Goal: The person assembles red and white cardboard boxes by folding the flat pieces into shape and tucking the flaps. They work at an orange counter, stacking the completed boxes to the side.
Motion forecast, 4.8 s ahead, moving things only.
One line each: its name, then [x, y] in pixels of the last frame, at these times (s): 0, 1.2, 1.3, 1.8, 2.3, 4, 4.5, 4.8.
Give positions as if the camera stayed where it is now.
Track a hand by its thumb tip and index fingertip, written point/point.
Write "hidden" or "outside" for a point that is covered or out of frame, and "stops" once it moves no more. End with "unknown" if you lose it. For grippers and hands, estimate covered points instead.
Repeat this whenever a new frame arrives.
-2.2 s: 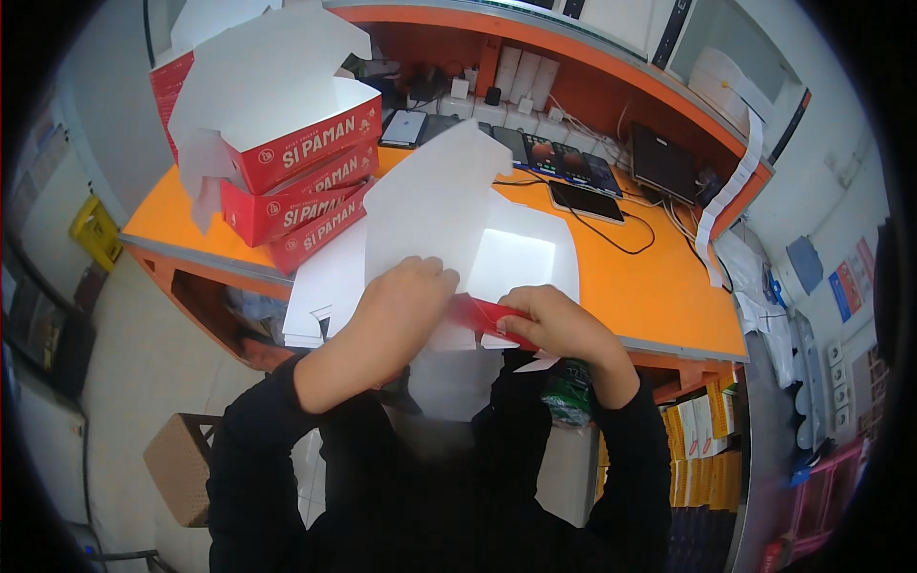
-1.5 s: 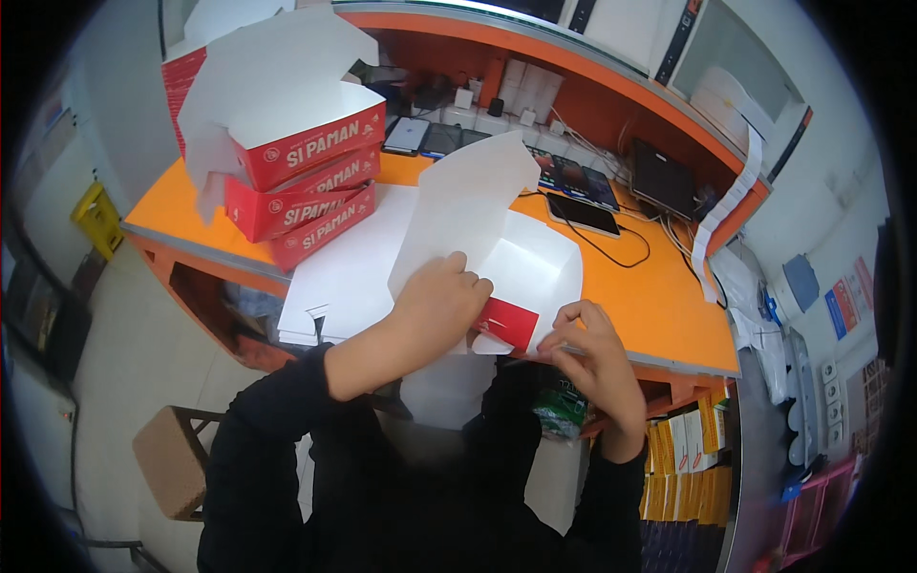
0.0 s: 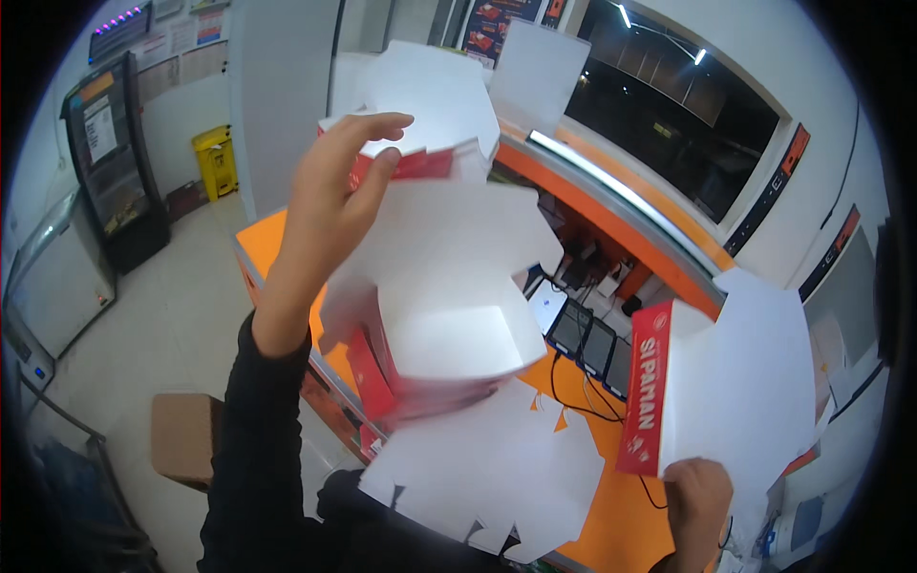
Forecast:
red and white cardboard box: [695, 390] [566, 10] outside [334, 114] [344, 144] [361, 180] stops
red and white cardboard box: [451, 327] [451, 327] [451, 327] [451, 327] [451, 327] [468, 332] [300, 176] [287, 34]
left hand: [399, 163]/[405, 129] [304, 213]/[319, 202] [305, 230]/[322, 216] [297, 235]/[319, 207] [300, 223]/[321, 202] [353, 59]/[370, 83] [165, 297]/[379, 221] [168, 86]/[264, 91]
right hand: [667, 481]/[671, 477] [513, 119]/[545, 72] [322, 50]/[335, 2] [315, 148]/[325, 115] [334, 160]/[337, 156] [489, 400]/[484, 391] [201, 244]/[277, 235] [198, 140]/[196, 94]

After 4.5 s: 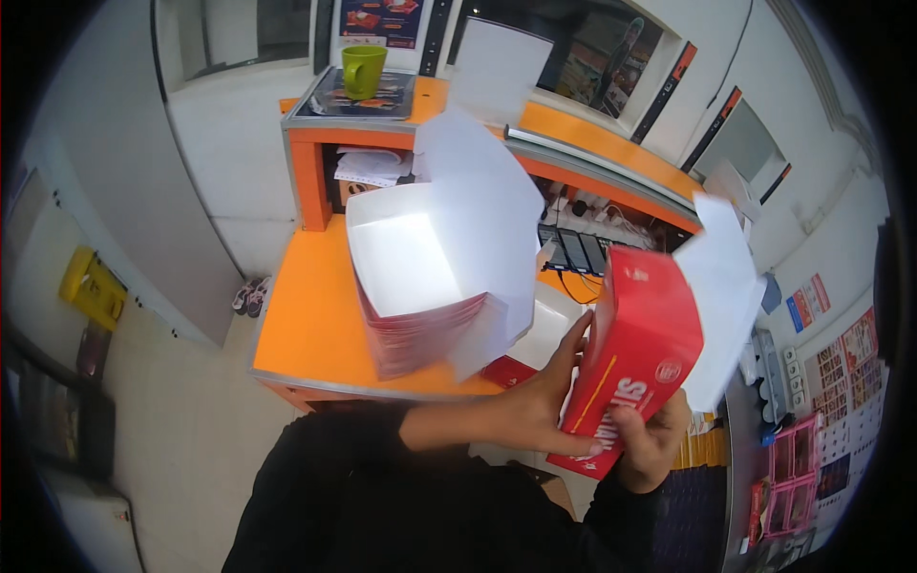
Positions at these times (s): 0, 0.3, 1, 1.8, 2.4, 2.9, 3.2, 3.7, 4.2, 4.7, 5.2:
red and white cardboard box: [648, 351] [554, 231] [427, 225] [425, 235] [432, 238] [407, 241] [406, 245] [406, 245] [406, 245] [406, 245] hidden
red and white cardboard box: [537, 332] [537, 332] [537, 332] [537, 332] [537, 332] [537, 332] [537, 332] [638, 300] [553, 261] [417, 194] [416, 220]
left hand: [603, 453]/[587, 319] [501, 408]/[538, 304] [462, 347]/[460, 321] [417, 323]/[391, 292] [414, 177]/[396, 158] [418, 174]/[391, 182] [383, 150]/[387, 146] [536, 427]/[548, 339] [484, 378]/[510, 273] [489, 355]/[471, 293] [468, 334]/[465, 299]
right hand: [612, 416]/[622, 375] [598, 390]/[601, 376] [462, 273]/[453, 259] [411, 303]/[428, 269] [407, 329]/[417, 291] [393, 325]/[391, 301] [581, 340]/[570, 333] [614, 334]/[617, 322] [528, 491]/[547, 386] [508, 280]/[470, 244] [476, 253]/[459, 234]

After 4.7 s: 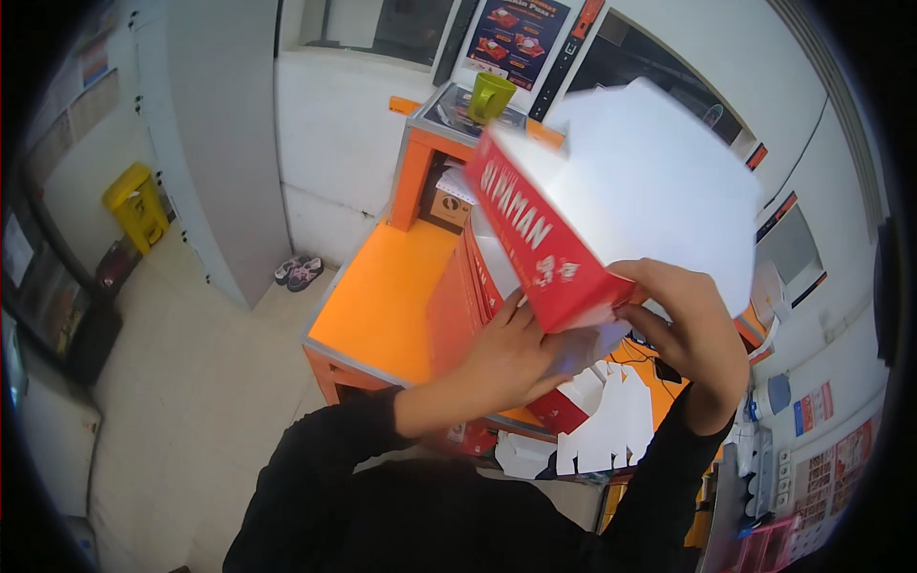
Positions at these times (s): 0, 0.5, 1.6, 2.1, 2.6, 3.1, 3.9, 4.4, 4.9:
red and white cardboard box: [580, 229] [537, 247] [531, 253] [530, 253] [526, 267] [517, 264] [517, 264] [517, 264] hidden
red and white cardboard box: [570, 401] [570, 401] [570, 401] [570, 401] [570, 401] [584, 390] [653, 451] [664, 268] [548, 246]
left hand: [569, 374]/[568, 319] [551, 354]/[557, 324] [491, 312]/[487, 301] [480, 310]/[477, 302] [528, 202]/[499, 198] [524, 169]/[516, 171] [594, 488]/[657, 374] [597, 398]/[601, 306] [552, 351]/[560, 319]
right hand: [624, 310]/[611, 276] [578, 288]/[569, 269] [520, 296]/[553, 282] [513, 294]/[544, 286] [491, 340]/[510, 318] [591, 382]/[604, 361] [694, 486]/[677, 436] [656, 393]/[653, 384] [580, 280]/[561, 250]

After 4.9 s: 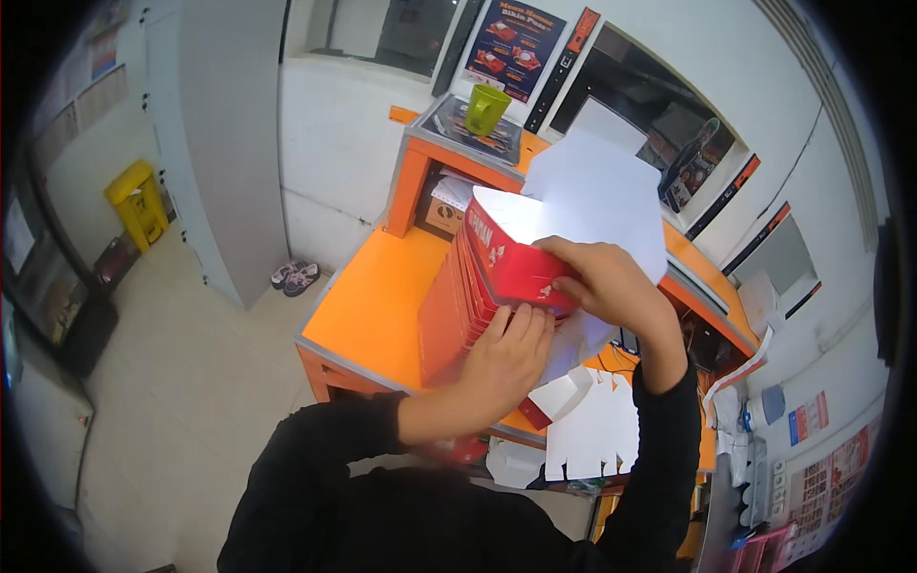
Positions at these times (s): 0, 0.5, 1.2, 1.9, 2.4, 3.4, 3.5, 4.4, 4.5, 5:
red and white cardboard box: [530, 246] [517, 250] [513, 251] [511, 268] [498, 258] [498, 258] [498, 258] hidden hidden hidden
red and white cardboard box: [559, 397] [559, 397] [559, 397] [559, 397] [564, 385] [629, 290] [643, 252] [521, 245] stops
left hand: [536, 350]/[543, 318] [542, 338]/[550, 324] [476, 319]/[472, 305] [521, 206]/[492, 205] [511, 176]/[508, 196] [575, 376]/[599, 317] [581, 382]/[591, 293] [545, 337]/[561, 316] [546, 339]/[560, 319] [484, 313]/[480, 283]
right hand: [562, 279]/[543, 250] [561, 277]/[551, 274] [502, 301]/[519, 281] [482, 329]/[500, 315] [549, 400]/[557, 386] [627, 396]/[624, 389] [649, 372]/[650, 361] [574, 273]/[570, 270] [570, 279]/[566, 274] [515, 296]/[529, 273]

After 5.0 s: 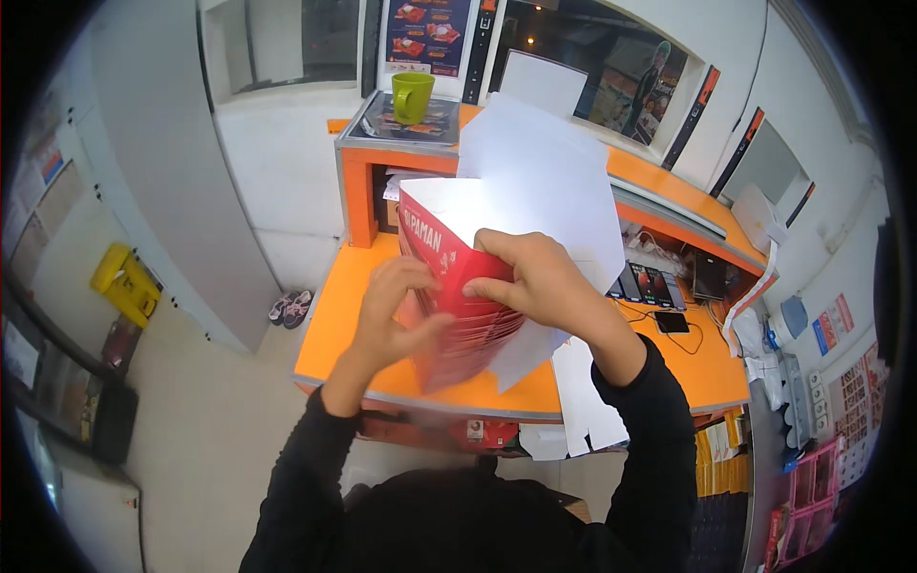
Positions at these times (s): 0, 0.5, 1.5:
red and white cardboard box: [461, 236] [465, 235] [473, 258]
left hand: [448, 315]/[434, 286] [431, 311]/[435, 306] [477, 184]/[453, 188]
right hand: [470, 291]/[482, 262] [464, 289]/[480, 264] [433, 339]/[450, 327]

